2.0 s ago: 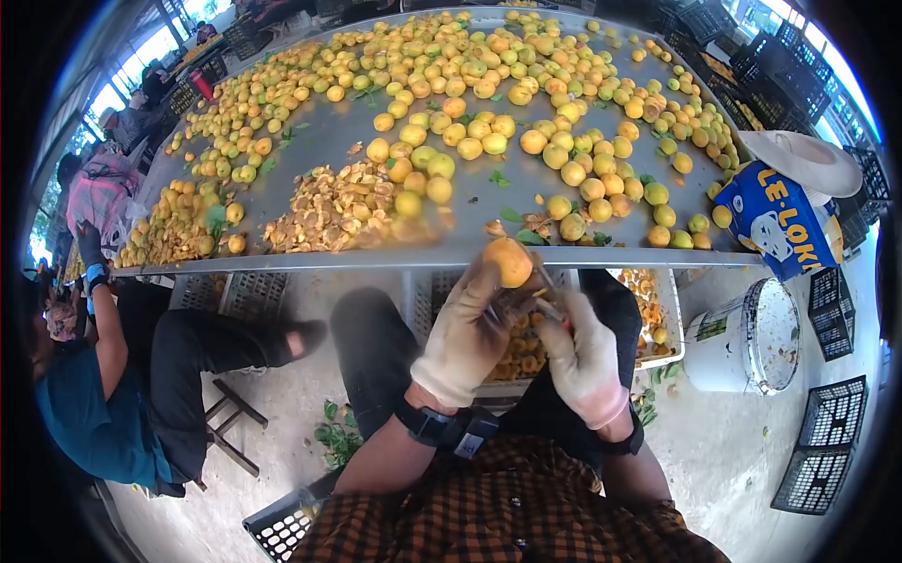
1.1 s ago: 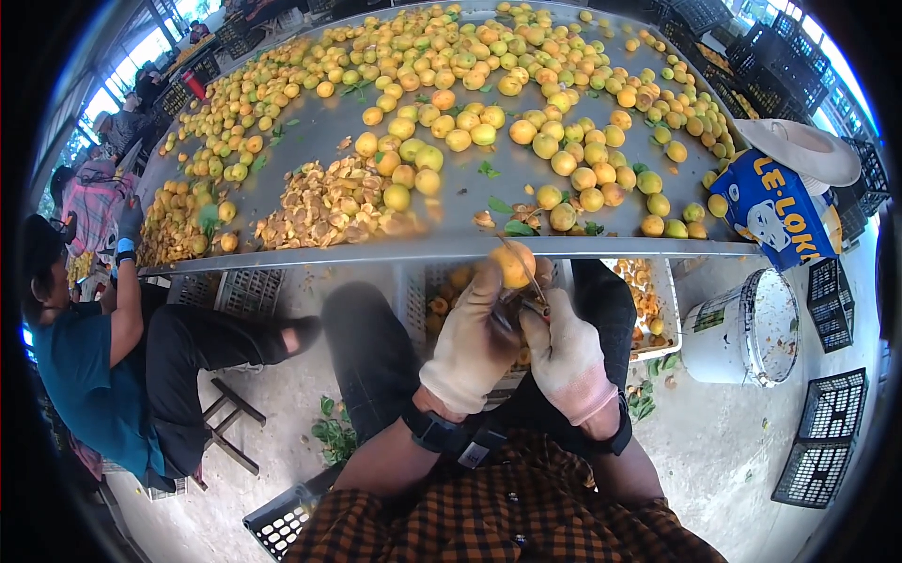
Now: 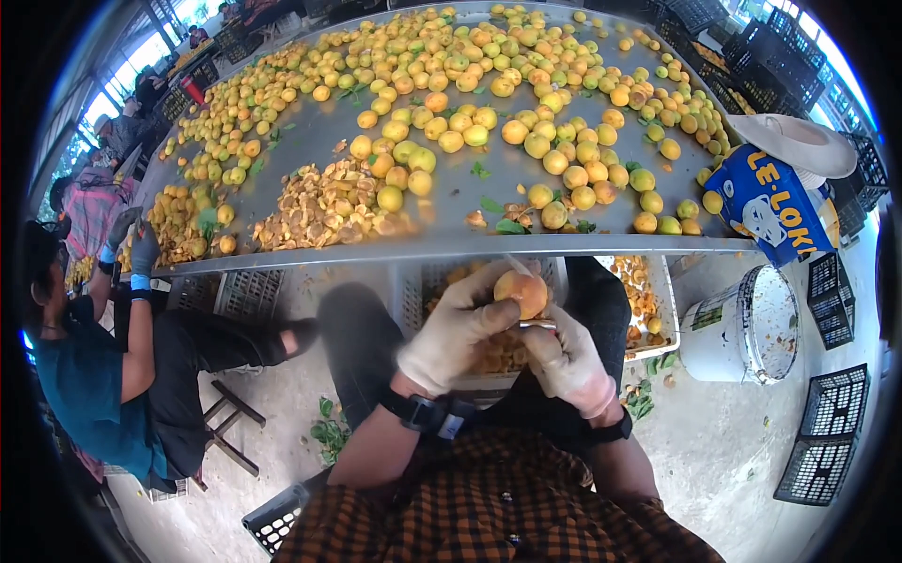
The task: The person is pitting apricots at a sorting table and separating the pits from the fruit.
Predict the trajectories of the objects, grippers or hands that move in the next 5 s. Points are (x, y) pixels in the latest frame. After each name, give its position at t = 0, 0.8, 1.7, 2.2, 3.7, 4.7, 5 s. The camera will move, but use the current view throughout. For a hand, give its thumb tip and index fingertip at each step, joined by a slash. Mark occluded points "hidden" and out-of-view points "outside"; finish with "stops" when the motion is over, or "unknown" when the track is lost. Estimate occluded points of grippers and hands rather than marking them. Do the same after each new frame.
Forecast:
red-handled curved knife: (540, 315) (627, 287) (627, 244) (587, 241) (542, 273) (582, 309) (603, 274)
orange apricot: (520, 293) (522, 291) (534, 316) (476, 248) (497, 295) hidden hidden
yellow-orange apricot: (513, 131) (513, 131) (513, 131) (513, 131) (513, 131) (513, 136) (518, 186)
left hand: (514, 302)/(525, 262) (514, 304)/(531, 273) (523, 292)/(547, 286) (456, 234)/(477, 232) (480, 313)/(502, 271) (510, 149)/(505, 127) (503, 218)/(512, 173)
right hand: (529, 325)/(519, 313) (618, 284)/(594, 304) (644, 218)/(609, 232) (556, 205)/(544, 225) (501, 294)/(501, 279) (551, 309)/(548, 301) (567, 272)/(565, 255)

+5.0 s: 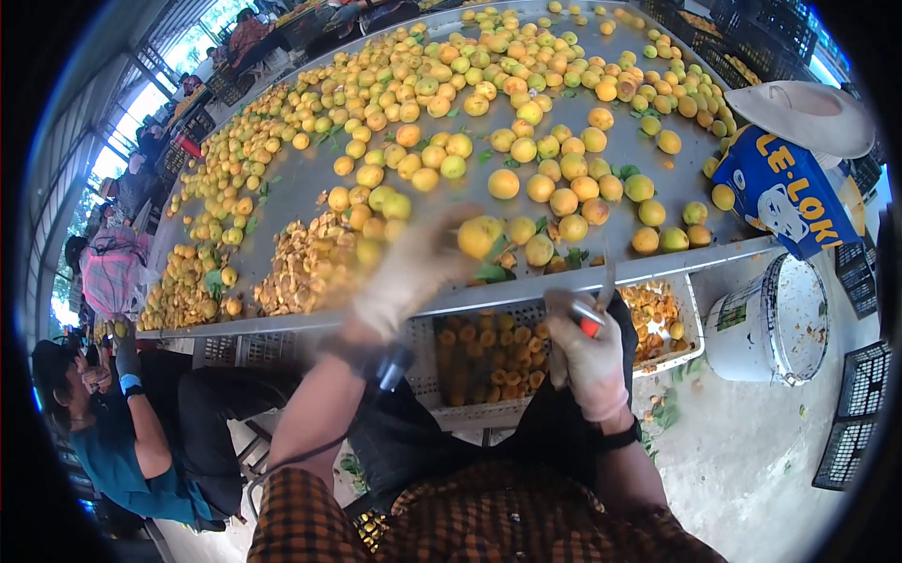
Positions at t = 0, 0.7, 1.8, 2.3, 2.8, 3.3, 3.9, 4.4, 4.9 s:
red-handled curved knife: (592, 318) (554, 293) (580, 348) (506, 343) (480, 360) (503, 355) (508, 357) (507, 367) (524, 379)
yellow-orange apricot: (481, 236) (410, 325) (480, 362) (389, 358) (415, 346) (438, 351) (451, 352) (467, 360) (474, 379)
left hand: (474, 269)/(480, 215) (432, 323)/(445, 269) (517, 375)/(494, 301) (406, 341)/(436, 311) (404, 326)/(463, 306) (426, 331)/(485, 312) (463, 349)/(493, 313) (499, 371)/(508, 315) (487, 397)/(515, 330)
right hand: (548, 323)/(548, 299) (504, 287)/(494, 290) (548, 349)/(545, 379) (493, 363)/(498, 340) (476, 383)/(486, 361) (489, 378)/(501, 359) (496, 373)/(505, 354) (503, 382)/(493, 370) (503, 394)/(501, 375)

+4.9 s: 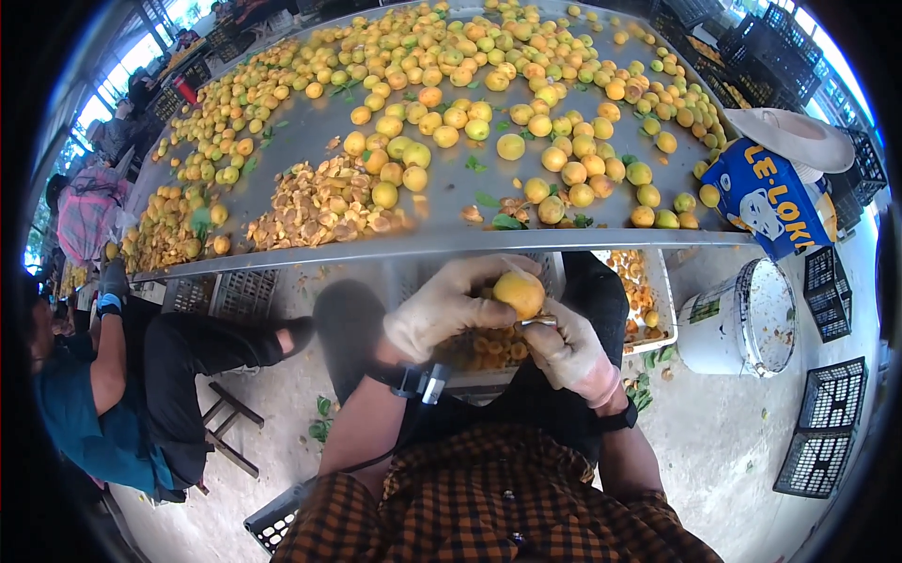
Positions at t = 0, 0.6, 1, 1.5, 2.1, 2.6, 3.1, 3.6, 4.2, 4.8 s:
red-handled curved knife: (541, 318) (551, 330) (660, 256) (625, 242) (609, 229) (586, 271) (590, 236) (623, 248) (639, 232) (552, 268)
yellow-orange apricot: (519, 294) (504, 306) (525, 307) (522, 304) (516, 317) (476, 266) (498, 278) (519, 294) (488, 272) (513, 273)
left hand: (513, 328)/(537, 269) (508, 327)/(524, 291) (512, 285)/(543, 292) (510, 278)/(538, 291) (514, 291)/(538, 287) (454, 239)/(485, 248) (473, 253)/(507, 263) (497, 258)/(532, 276) (492, 260)/(502, 263) (495, 269)/(494, 273)
right hand: (523, 331)/(517, 316) (538, 342)/(544, 330) (688, 230)/(646, 212) (640, 219)/(605, 204) (597, 202)/(563, 210) (536, 249)/(526, 256) (562, 203)/(550, 203) (590, 204)/(568, 204) (617, 201)/(589, 204) (518, 272)/(521, 261)

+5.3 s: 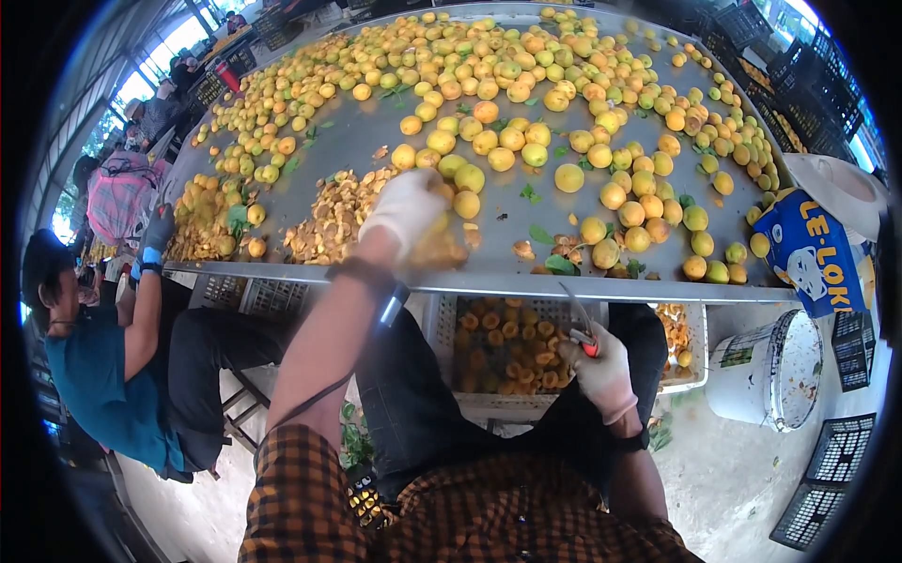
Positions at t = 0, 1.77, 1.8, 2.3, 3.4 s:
yellow apricot: (500, 159) (561, 318) (562, 319) (570, 317) (573, 338)
left hand: (444, 202)/(436, 184) (533, 308)/(567, 293) (533, 308)/(568, 294) (536, 305)/(584, 294) (534, 328)/(586, 303)
right hand: (561, 346)/(567, 335) (589, 363)/(596, 347) (590, 363)/(596, 349) (577, 366)/(587, 353) (579, 379)/(583, 365)

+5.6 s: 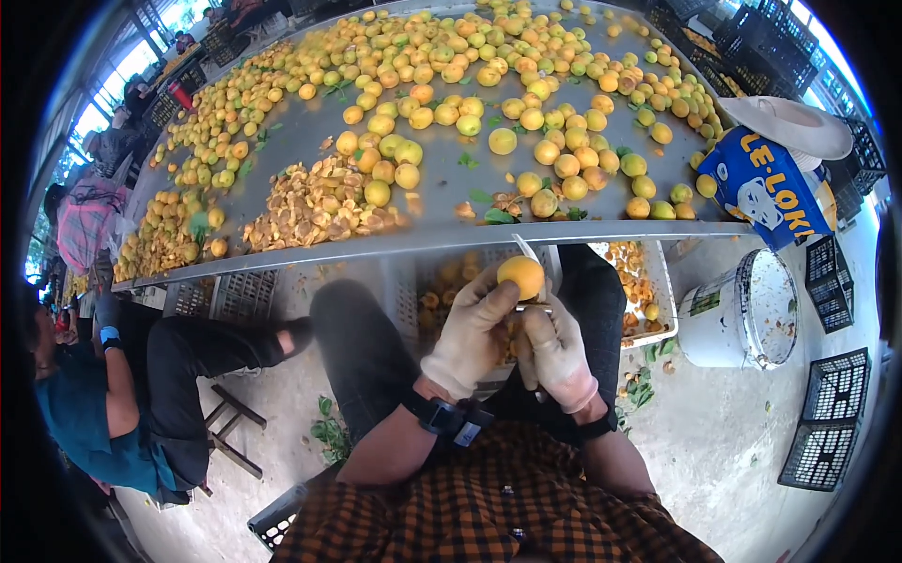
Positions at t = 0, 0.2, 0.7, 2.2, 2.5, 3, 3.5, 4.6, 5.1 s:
red-handled curved knife: (537, 300) (542, 315) (552, 317) (593, 226) (552, 265) (588, 233) (585, 260) (595, 223) (570, 174)
yellow apricot: (520, 277) (521, 289) (510, 300) (515, 302) (493, 302) (495, 277) (505, 281) (496, 251) (475, 225)
left hand: (507, 289)/(524, 265) (525, 303)/(533, 276) (517, 312)/(524, 288) (509, 274)/(532, 280) (517, 282)/(510, 283) (483, 256)/(499, 263) (490, 265)/(501, 268) (475, 233)/(498, 234) (453, 208)/(475, 209)
right hand: (527, 312)/(515, 305) (532, 323)/(525, 321) (539, 334)/(547, 325) (570, 196)/(547, 209) (506, 235)/(500, 240) (552, 204)/(544, 206) (551, 218)/(545, 215) (575, 186)/(558, 189) (554, 135)/(536, 144)

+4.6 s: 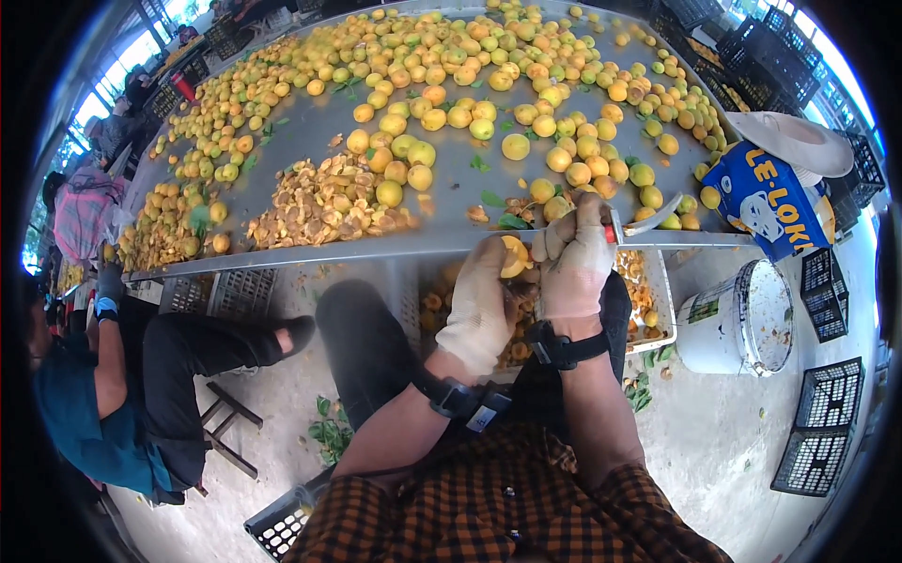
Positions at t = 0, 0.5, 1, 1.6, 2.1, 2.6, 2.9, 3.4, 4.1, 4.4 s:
red-handled curved knife: (612, 232) (589, 183) (534, 146) (537, 293) (566, 312) (524, 258) (544, 262) (532, 281) (531, 290) (535, 297)
yellow apricot: (512, 256) (492, 229) (419, 205) hidden hidden hidden hidden hidden hidden hidden
yellow-green apricot: (419, 177) (419, 177) (419, 177) (419, 177) (431, 165) (497, 231) (515, 252) (511, 256) (514, 262) (515, 277)
left hand: (492, 237)/(514, 239) (471, 211)/(491, 213) (421, 212)/(427, 186) (384, 185)/(388, 165) (422, 183)/(430, 153) (489, 232)/(498, 215) (492, 250)/(517, 234) (477, 248)/(517, 247) (490, 257)/(522, 249) (502, 271)/(521, 252)
right hand: (594, 195)/(576, 197) (575, 144)/(558, 152) (512, 128)/(498, 139) (517, 314)/(518, 290) (538, 312)/(538, 300) (517, 281)/(521, 244) (533, 285)/(535, 264) (522, 304)/(532, 294) (518, 310)/(526, 303) (525, 313)/(528, 299)

